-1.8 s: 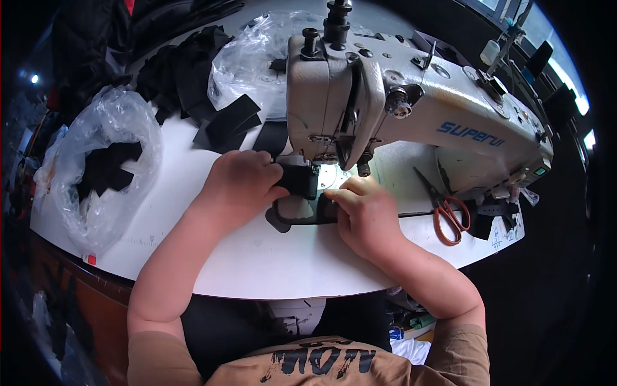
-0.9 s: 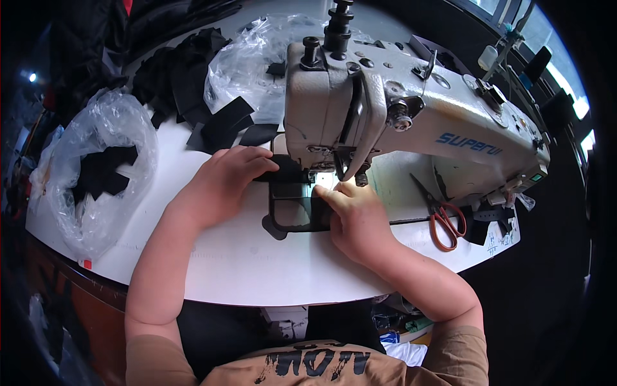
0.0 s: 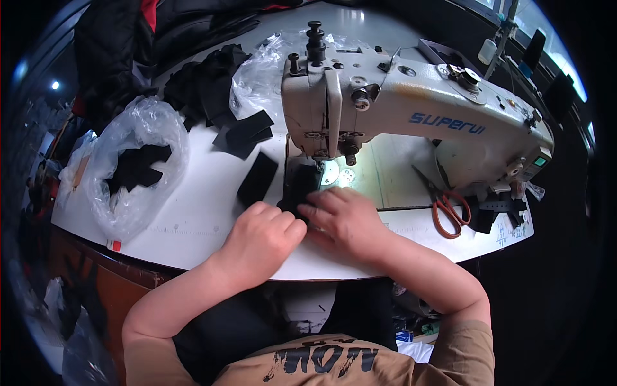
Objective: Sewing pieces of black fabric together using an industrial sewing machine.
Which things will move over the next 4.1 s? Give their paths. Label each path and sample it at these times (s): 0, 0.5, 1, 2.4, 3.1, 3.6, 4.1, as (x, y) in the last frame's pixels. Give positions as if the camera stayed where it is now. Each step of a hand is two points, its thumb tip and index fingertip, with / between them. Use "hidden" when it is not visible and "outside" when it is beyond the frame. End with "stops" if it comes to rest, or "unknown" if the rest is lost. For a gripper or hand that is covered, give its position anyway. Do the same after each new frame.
black fabric strap: (295, 195) (299, 219) (296, 208) (336, 189) (352, 183) (370, 165) (211, 71)
left hand: (290, 236)/(292, 233) (301, 216)/(307, 208) (303, 189)/(307, 178) (299, 192)/(305, 178) (298, 170)/(298, 159) (269, 122)/(277, 116) (212, 87)/(203, 87)
right hand: (319, 225)/(308, 206) (325, 234)/(315, 218) (322, 226)/(318, 213) (332, 214)/(364, 205) (371, 180)/(364, 176) (379, 155)/(379, 127) (373, 167)/(373, 153)

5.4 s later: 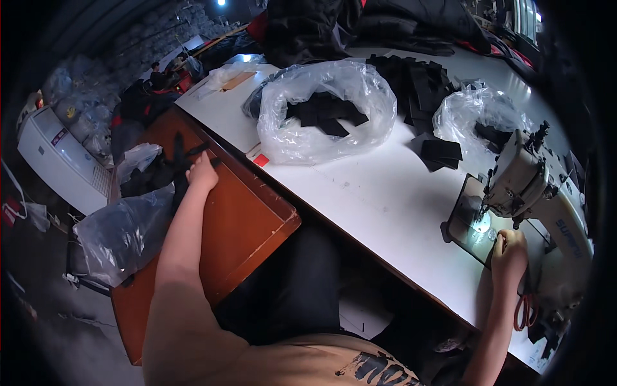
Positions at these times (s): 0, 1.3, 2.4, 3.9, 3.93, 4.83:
black rectangular fabric patch: (443, 151) (443, 151) (451, 152) (449, 171) (447, 172) (454, 239)
left hand: (211, 164)/(210, 157) (196, 83)/(192, 84) (452, 153)/(445, 156) (442, 172)/(445, 166) (441, 182)/(446, 175) (439, 238)/(462, 230)
right hand: (504, 239)/(504, 237) (490, 243)/(489, 240) (465, 262)/(467, 253) (457, 259)/(460, 245) (457, 258)/(459, 243) (451, 264)/(453, 253)

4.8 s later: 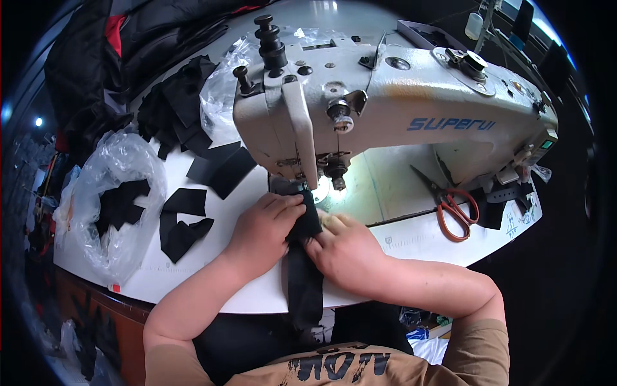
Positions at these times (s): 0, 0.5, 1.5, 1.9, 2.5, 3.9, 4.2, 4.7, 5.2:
long black fabric strip: (305, 265) (305, 267) (305, 269) (308, 265) (304, 261) (303, 243) (300, 216) stops
black rectangular fabric patch: (306, 217) (309, 221) (309, 213) (309, 211) (307, 209) (306, 199) (300, 188) (296, 188) (295, 185)
left hand: (285, 234)/(300, 209) (286, 233)/(303, 211) (284, 227)/(301, 202) (295, 234)/(306, 215) (294, 223)/(303, 209) (303, 220)/(305, 212) (292, 243)/(301, 229) (295, 255)/(290, 250) (295, 249)/(285, 255)
right hand: (317, 250)/(311, 237) (317, 253)/(313, 243) (314, 244)/(310, 230) (319, 253)/(308, 237) (319, 258)/(303, 239) (320, 258)/(304, 239) (321, 253)/(305, 239) (319, 264)/(321, 254) (322, 249)/(328, 245)

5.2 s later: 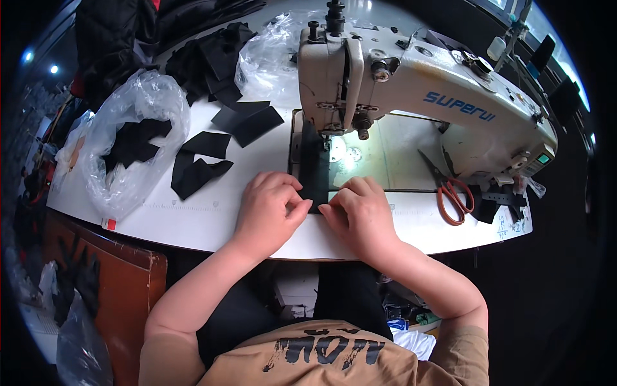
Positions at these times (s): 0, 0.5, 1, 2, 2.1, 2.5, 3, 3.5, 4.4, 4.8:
long black fabric strip: (314, 172) (319, 167) (318, 164) (312, 147) (311, 146) (315, 141) (320, 153) stops
small black fabric piece: hidden hidden hidden (138, 150) (140, 150) (132, 178) (140, 173) (141, 172) stops
left hand: (305, 205)/(295, 209) (310, 207)/(298, 210) (191, 139)/(188, 136) (140, 153)/(130, 150) (138, 153)/(127, 149) (129, 178)/(120, 180) (137, 174)/(126, 173) (139, 175)/(127, 172) stops
right hand: (330, 209)/(337, 206) (342, 220)/(329, 212) (340, 216)/(335, 215) (347, 207)/(342, 204) (347, 207)/(340, 201) (350, 203)/(340, 195) (357, 202)/(342, 195) stops

